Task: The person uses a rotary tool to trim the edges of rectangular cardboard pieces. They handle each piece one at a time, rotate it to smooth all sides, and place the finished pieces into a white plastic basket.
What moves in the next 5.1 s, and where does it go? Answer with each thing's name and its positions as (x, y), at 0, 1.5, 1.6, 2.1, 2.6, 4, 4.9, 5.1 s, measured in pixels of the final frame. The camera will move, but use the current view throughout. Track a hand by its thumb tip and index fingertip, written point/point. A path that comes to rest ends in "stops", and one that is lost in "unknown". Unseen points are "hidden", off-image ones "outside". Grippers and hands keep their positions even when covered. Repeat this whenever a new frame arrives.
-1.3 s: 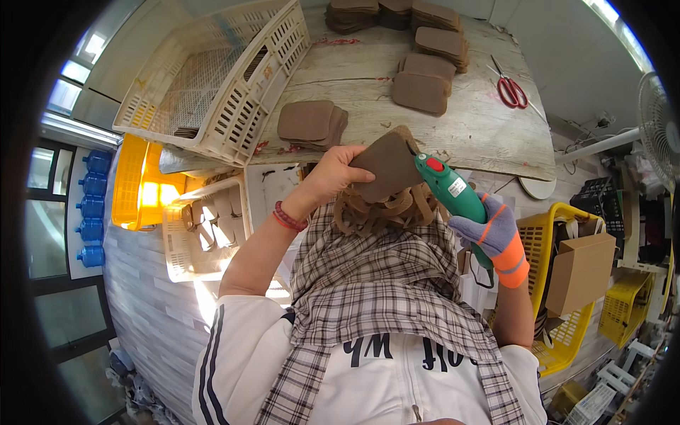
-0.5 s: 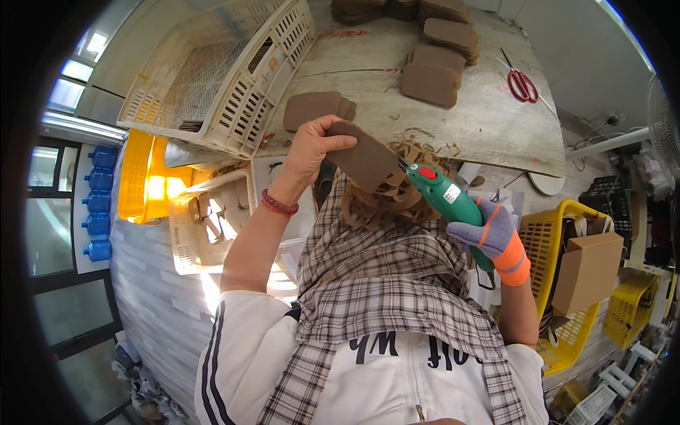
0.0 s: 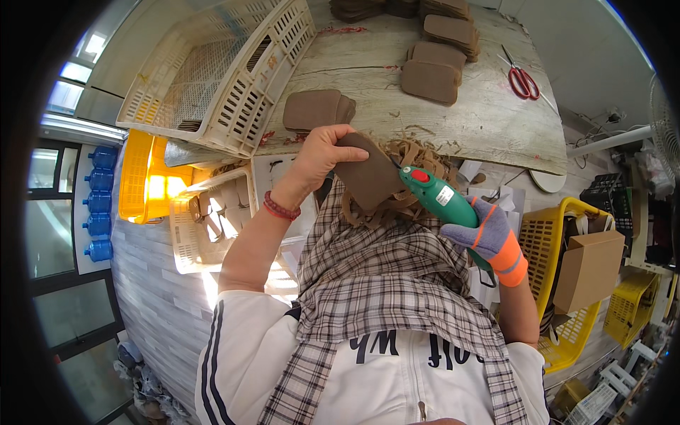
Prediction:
green electric cutter: (441, 200) (455, 179) (456, 179) (462, 171) (484, 185) (471, 170) (465, 158) (472, 155)
brown rounded rectangular piece: (369, 173) (379, 106) (380, 105) (385, 111) (311, 106) stops
brown rounded rectangular piece: (428, 80) (428, 80) (428, 80) (428, 80) (428, 80) (391, 72) (394, 84) (407, 97)
left hand: (365, 156)/(367, 146) (387, 122)/(375, 106) (391, 121)/(379, 105) (392, 130)/(385, 107) (302, 87)/(305, 81) (383, 83)/(375, 74) (397, 101)/(388, 86) (410, 114)/(402, 97)
right hand: (442, 233)/(454, 211) (444, 204)/(456, 194) (445, 204)/(457, 194) (451, 197)/(462, 188) (475, 206)/(482, 197) (462, 191)/(469, 184) (454, 186)/(463, 177) (460, 181)/(468, 173)

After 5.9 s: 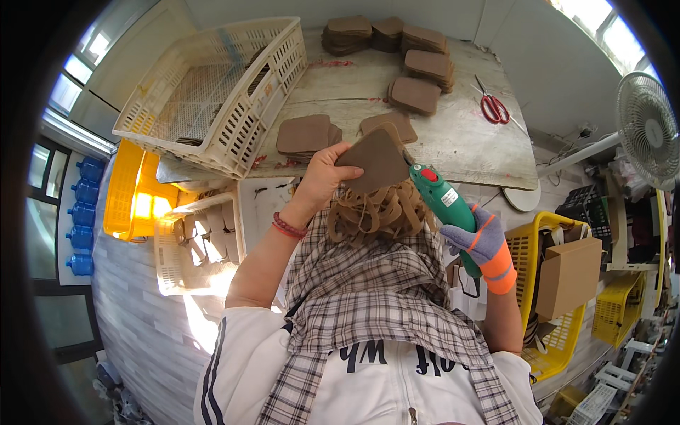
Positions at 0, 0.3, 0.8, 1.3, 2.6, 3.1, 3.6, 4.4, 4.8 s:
green electric cutter: (445, 203) (436, 198) (421, 216) (411, 223) (441, 220) (450, 213) (442, 184) (444, 188) (448, 184)
brown rounded rectangular piece: (375, 160) (375, 182) (343, 190) (350, 207) (304, 128) stops
brown rounded rectangular piece: (391, 125) (391, 125) (391, 125) (391, 125) (391, 125) (396, 125) (368, 105) (377, 119) (389, 137)
left hand: (363, 171)/(368, 152) (361, 189)/(370, 172) (336, 175)/(332, 163) (348, 195)/(352, 178) (327, 119)/(330, 98) (377, 134)/(373, 122) (375, 121)/(365, 107) (386, 137)/(379, 121) (395, 155)/(393, 138)
right hand: (443, 229)/(449, 214) (432, 226)/(439, 209) (423, 242)/(429, 229) (413, 250)/(424, 233) (438, 242)/(444, 234) (445, 234)/(451, 229) (435, 206)/(442, 201) (435, 211)/(442, 203) (440, 208)/(446, 200)

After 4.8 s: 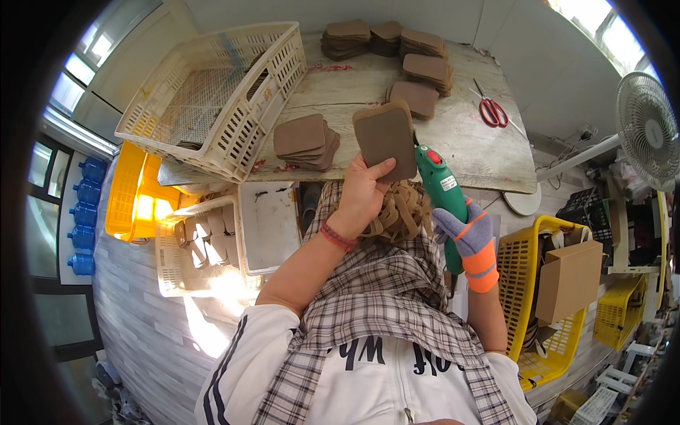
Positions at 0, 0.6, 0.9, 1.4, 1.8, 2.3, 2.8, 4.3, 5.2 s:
green electric cutter: (444, 188) (450, 205) (442, 217) (437, 208) (432, 218) (420, 222) (409, 216) (413, 238) (421, 241)
brown rounded rectangular piece: (385, 141) (377, 165) (374, 176) (379, 192) (356, 181) (356, 197) (360, 220) (366, 260) (353, 213)
left hand: (391, 160)/(390, 143) (369, 181)/(376, 160) (360, 189)/(373, 168) (364, 200)/(378, 183) (348, 171)/(346, 161) (359, 186)/(359, 176) (367, 206)/(376, 187) (354, 243)/(357, 222) (352, 199)/(355, 190)
right hand: (435, 211)/(442, 204) (446, 231)/(452, 218) (440, 244)/(448, 227) (432, 235)/(438, 222) (431, 244)/(437, 231) (420, 250)/(429, 234) (409, 242)/(417, 226) (406, 262)/(417, 244) (414, 267)/(429, 243)

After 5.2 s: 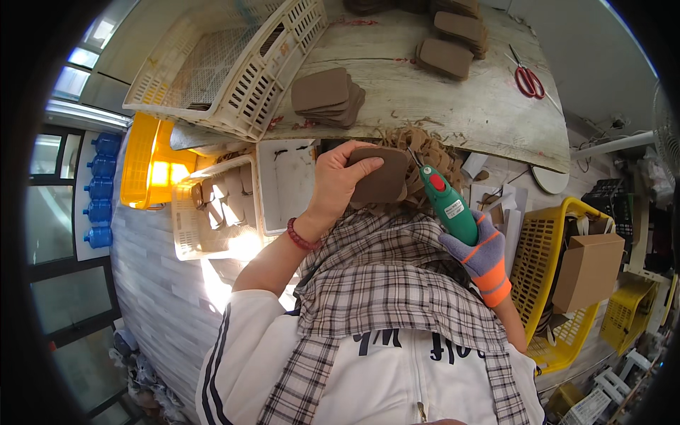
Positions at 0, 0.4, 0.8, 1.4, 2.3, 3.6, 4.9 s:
green electric cutter: (450, 210) (449, 213) (450, 212) (442, 214) (466, 198) (465, 179) (469, 181)
brown rounded rectangular piece: (378, 175) (385, 177) (380, 188) (377, 183) (310, 82) (372, 105) (355, 123)
left hand: (378, 160)/(382, 150) (390, 165)/(394, 156) (382, 179)/(395, 157) (379, 175)/(397, 121) (293, 85)/(289, 77) (358, 126)/(358, 101) (332, 125)/(330, 106)
right hand: (441, 239)/(459, 214) (441, 241)/(462, 212) (443, 240)/(462, 212) (437, 243)/(457, 211) (456, 225)/(473, 204) (454, 208)/(467, 188) (456, 208)/(470, 191)

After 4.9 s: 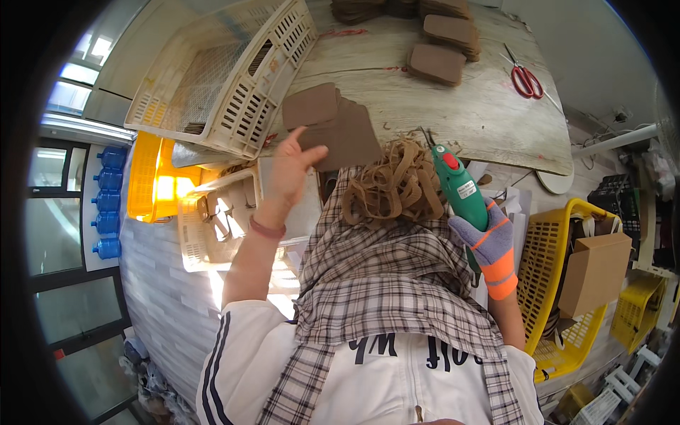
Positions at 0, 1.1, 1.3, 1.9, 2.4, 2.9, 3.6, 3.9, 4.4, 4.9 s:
green electric cutter: (462, 192) (483, 202) (480, 202) (472, 191) (459, 172) (465, 170) (485, 177) (474, 197) (464, 194) (450, 207)
brown rounded rectangular piece: (342, 140) (308, 106) stops
brown rounded rectangular piece: (436, 62) (443, 60) (438, 70) (413, 99) (364, 81) (387, 94) (403, 129) (391, 143) (378, 170) (366, 173)
small stack of brown pieces: (435, 68) (448, 65) (445, 74) (414, 108) stops
left hand: (320, 143)/(318, 123) (432, 65)/(426, 44) (426, 76)/(422, 58) (396, 109)/(386, 95) (378, 97)/(371, 84) (398, 109)/(390, 94) (399, 145)/(399, 121) (381, 156)/(388, 130) (370, 165)/(375, 147) (370, 158)/(367, 141)
right hand: (448, 221)/(464, 202) (472, 221)/(481, 215) (470, 221)/(480, 215) (463, 212)/(473, 202) (450, 200)/(459, 189) (453, 198)/(462, 187) (475, 207)/(483, 195) (467, 228)/(478, 208) (458, 227)/(468, 206) (448, 239)/(460, 218)

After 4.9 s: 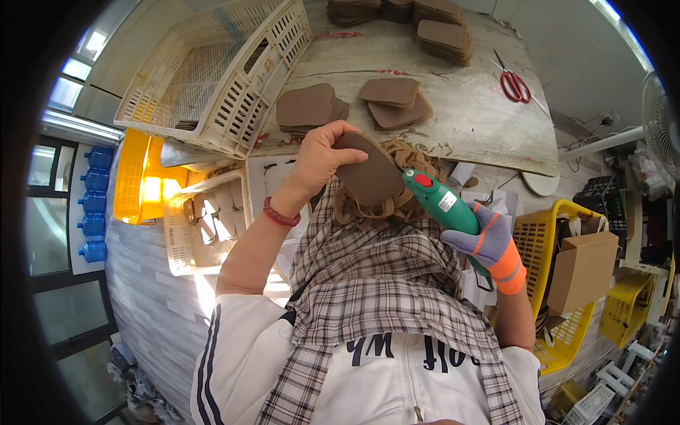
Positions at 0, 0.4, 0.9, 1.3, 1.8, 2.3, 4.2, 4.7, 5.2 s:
green electric cutter: (443, 206) (436, 203) (453, 196) (459, 195) (460, 198) (470, 167) (462, 192) (459, 194) (446, 201)
brown rounded rectangular piece: (369, 169) (378, 192) (304, 108) (329, 105) stops
brown rounded rectangular piece: (389, 90) (389, 90) (389, 90) (389, 90) (384, 82) (397, 78) (400, 173) (380, 156) (378, 170)
left hand: (365, 158)/(363, 141) (380, 185)/(390, 152) (297, 95)/(299, 84) (338, 73)/(348, 54) (375, 83)/(380, 63) (398, 90)/(391, 74) (388, 181)/(411, 161) (373, 144)/(369, 130) (381, 157)/(382, 146)
right hand: (442, 237)/(452, 217) (435, 235)/(446, 212) (449, 222)/(454, 206) (452, 220)/(459, 206) (454, 222)/(461, 215) (462, 190)/(467, 185) (457, 219)/(464, 203) (456, 221)/(461, 208) (444, 229)/(453, 212)

